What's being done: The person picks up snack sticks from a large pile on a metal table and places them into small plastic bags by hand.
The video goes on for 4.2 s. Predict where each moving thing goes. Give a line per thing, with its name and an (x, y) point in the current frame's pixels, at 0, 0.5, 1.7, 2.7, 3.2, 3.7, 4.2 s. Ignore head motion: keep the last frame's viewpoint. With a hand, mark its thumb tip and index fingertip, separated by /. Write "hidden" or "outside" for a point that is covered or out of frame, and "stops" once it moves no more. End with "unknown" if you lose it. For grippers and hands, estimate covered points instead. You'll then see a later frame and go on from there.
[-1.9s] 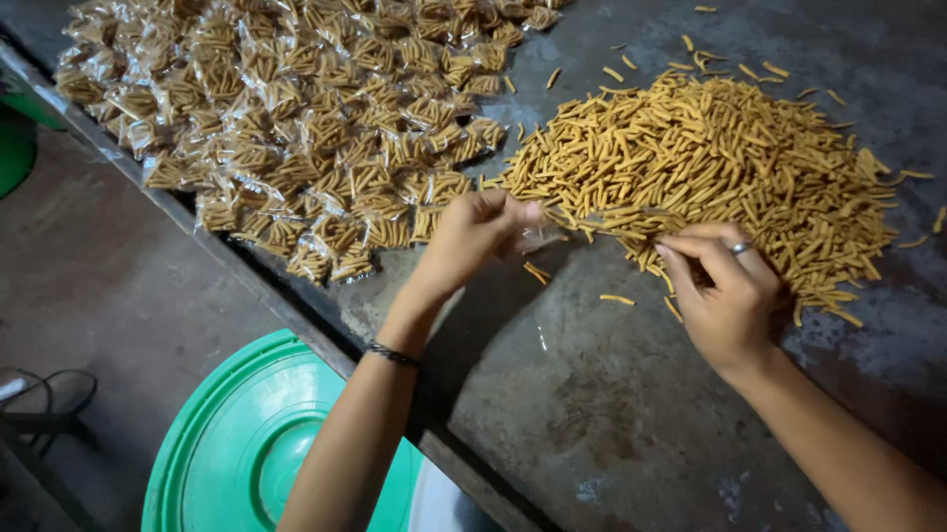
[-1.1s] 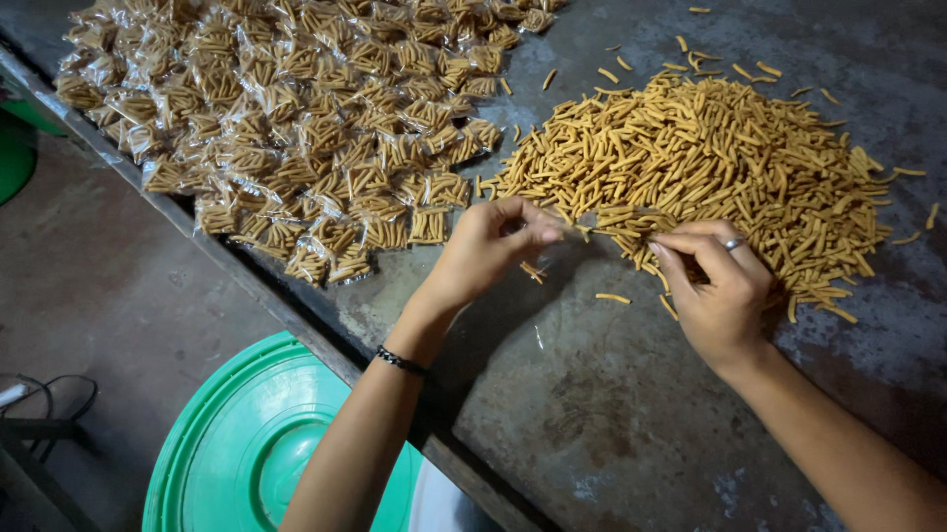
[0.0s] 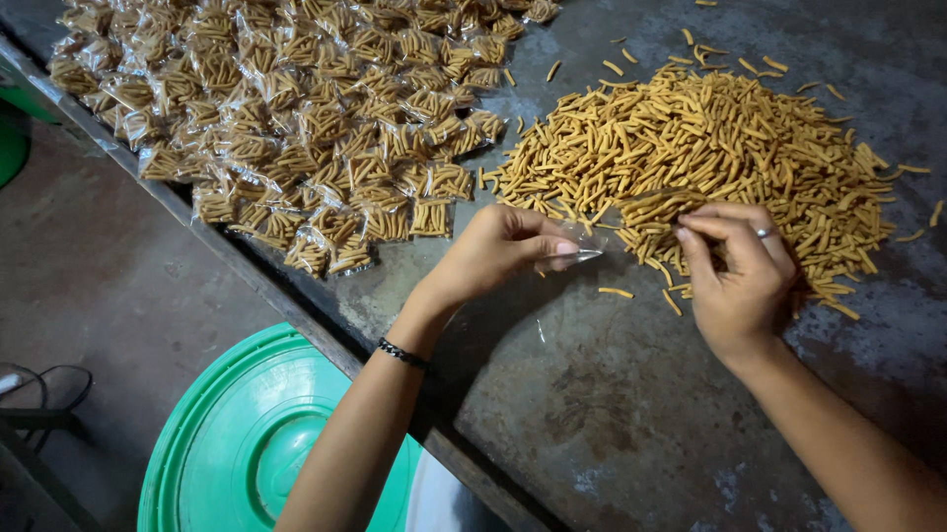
small metal scoop: (661, 207) (611, 266) (645, 207) stops
small clear plastic bag: (573, 254) (571, 301) (588, 290) (587, 297) (591, 294) stops
scoopful of yellow snack sticks: (656, 208) (590, 276) (593, 286) (587, 296) stops
left hand: (570, 255)/(580, 253) (592, 291)/(593, 286) (602, 325)/(604, 327) (604, 336)/(604, 330) (608, 324)/(621, 323) (607, 332)/(614, 318) (608, 322)/(622, 318)
right hand: (686, 230)/(692, 227) (618, 297)/(605, 298) (654, 258)/(647, 244) (626, 299)/(609, 289) (626, 313)/(612, 274) (635, 293)/(624, 260) (664, 255)/(649, 243)

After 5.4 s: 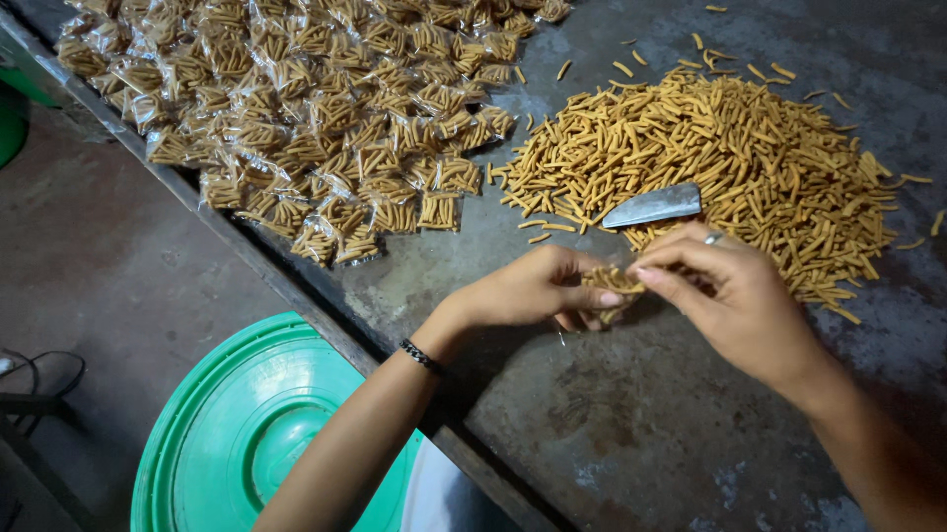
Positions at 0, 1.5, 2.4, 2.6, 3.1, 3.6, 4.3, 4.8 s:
small clear plastic bag: (608, 288) (604, 292) (608, 297) (612, 293) (616, 309) (612, 304) (616, 295) (613, 285)
scoopful of yellow snack sticks: (608, 285) (604, 292) (608, 300) (612, 293) (616, 315) (612, 306) (616, 304) (613, 295)
left hand: (617, 312)/(622, 316) (611, 323)/(620, 318) (617, 314)/(607, 325) (619, 313)/(618, 318) (613, 325)/(619, 316) (610, 321)/(625, 315) (622, 304)/(623, 295) (614, 286)/(595, 279)
right hand: (642, 282)/(636, 284) (633, 291)/(628, 281) (646, 280)/(649, 249) (633, 299)/(640, 307) (642, 298)/(643, 304) (641, 299)/(632, 292) (635, 298)/(635, 293) (642, 280)/(636, 272)

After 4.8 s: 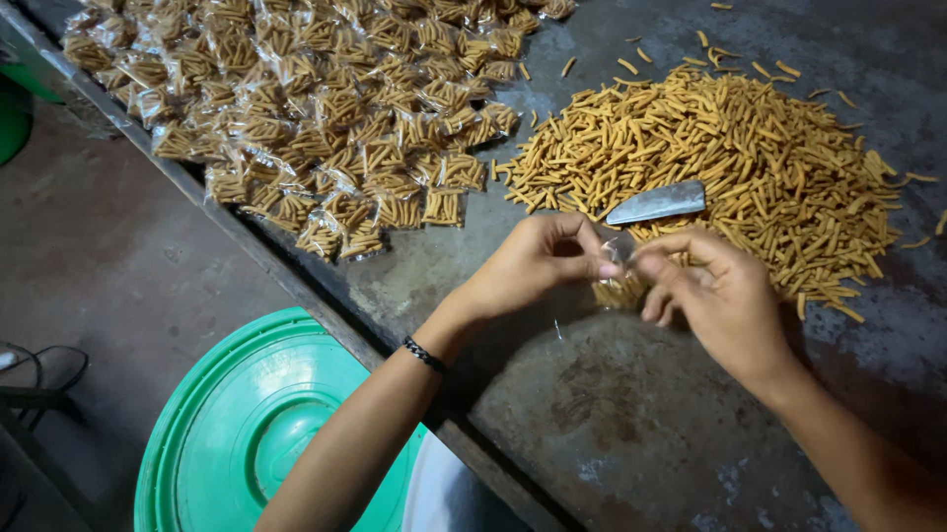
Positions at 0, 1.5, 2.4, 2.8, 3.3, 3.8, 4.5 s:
small clear plastic bag: (617, 281) (605, 297) (615, 291) (605, 287) (611, 287) (607, 286) (616, 297)
left hand: (618, 282)/(599, 275) (621, 329)/(630, 326) (620, 321)/(627, 323) (620, 321)/(629, 315) (621, 325)/(630, 316) (618, 324)/(634, 311) (619, 292)/(620, 289)
right hand: (646, 276)/(640, 268) (630, 309)/(617, 294) (669, 274)/(673, 256) (647, 301)/(644, 299) (652, 289)/(651, 301) (670, 277)/(651, 268) (638, 278)/(640, 281)

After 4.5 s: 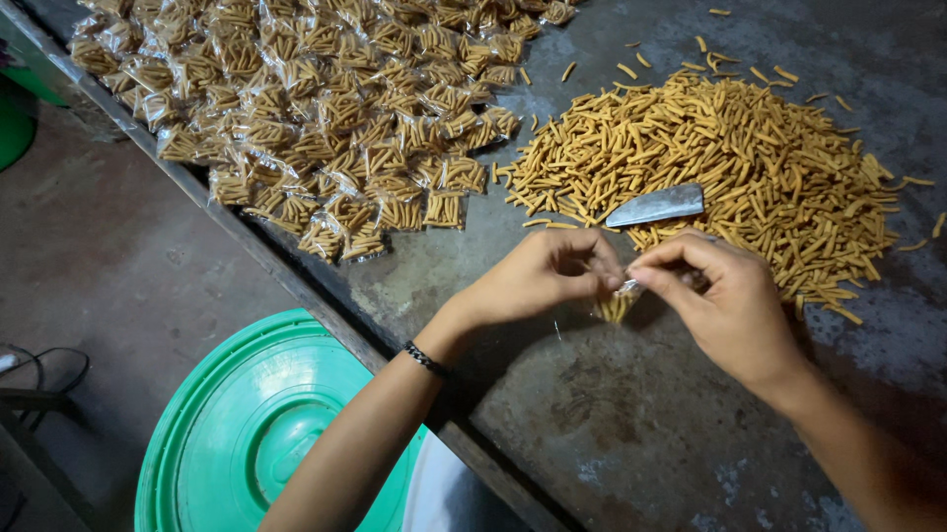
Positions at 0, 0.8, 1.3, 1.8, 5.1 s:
small clear plastic bag: (616, 299) (635, 249) (637, 267) (630, 268) hidden
scoopful of yellow snack sticks: (614, 304) (636, 243) (637, 270) (630, 268) hidden
left hand: (618, 293)/(620, 291) (616, 275)/(601, 277) (614, 292)/(645, 272) (622, 287)/(640, 262) (484, 500)/(496, 467)
right hand: (637, 279)/(639, 282) (655, 258)/(667, 275) (657, 258)/(670, 277) (651, 268)/(654, 276) (645, 252)/(640, 296)

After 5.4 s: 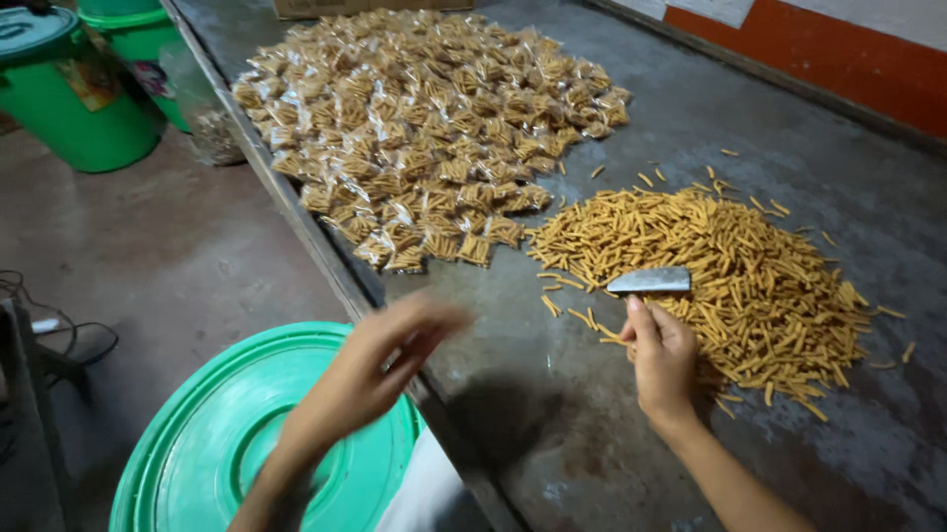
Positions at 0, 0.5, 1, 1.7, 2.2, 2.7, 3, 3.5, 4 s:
small metal scoop: (651, 281) (654, 279) (646, 276) (650, 278) (659, 279) (663, 272) (661, 271) (655, 283) (671, 291)
small clear plastic bag: (549, 364) (549, 364) (549, 364) (549, 364) (549, 364) (549, 364) (549, 364) (549, 364) (511, 367)
left hand: (440, 343)/(471, 332) (522, 245)/(528, 241) (517, 251)/(509, 238) (628, 317)/(626, 286) (593, 253)/(575, 230) (617, 212)/(600, 204) (612, 252)/(599, 229) (544, 344)/(539, 329) (518, 370)/(508, 355)
right hand: (639, 311)/(631, 350) (640, 315)/(637, 352) (638, 319)/(631, 354) (636, 319)/(630, 357) (635, 323)/(628, 359) (636, 319)/(631, 355) (649, 318)/(638, 353) (692, 308)/(682, 275) (697, 315)/(697, 308)

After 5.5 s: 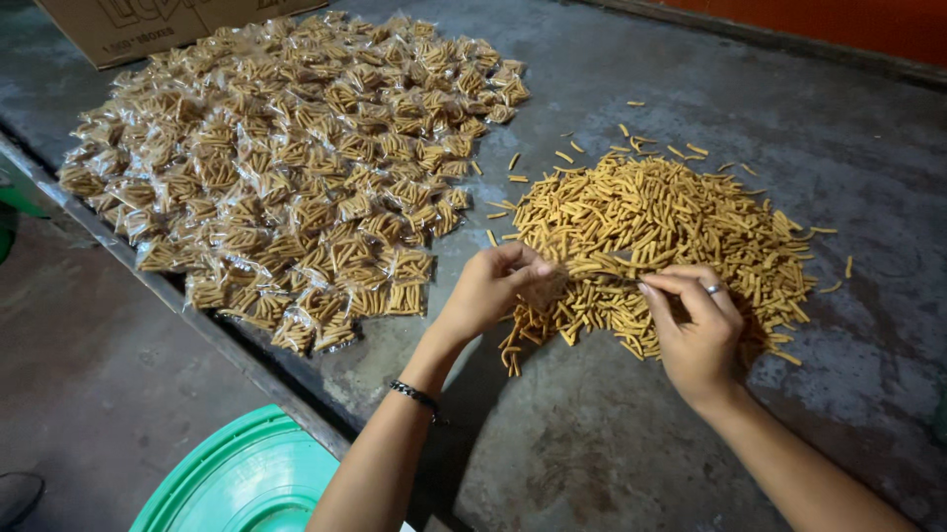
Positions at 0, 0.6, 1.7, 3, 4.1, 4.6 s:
small metal scoop: (610, 272) (610, 271) (607, 270) (618, 270) (630, 289) hidden
small clear plastic bag: (545, 287) (546, 284) (554, 298) (557, 279) (580, 324) (525, 262)
scoopful of yellow snack sticks: (599, 267) (601, 265) (601, 266) (610, 266) (580, 321) (518, 249)
left hand: (552, 280)/(551, 279) (546, 276)/(551, 284) (559, 274)/(569, 290) (553, 281)/(552, 288) (574, 363)/(587, 349) (532, 269)/(542, 273)
right hand: (645, 289)/(649, 286) (650, 288)/(651, 284) (650, 288)/(652, 282) (664, 284)/(667, 279) (655, 316)/(638, 313) (597, 376)/(593, 368)

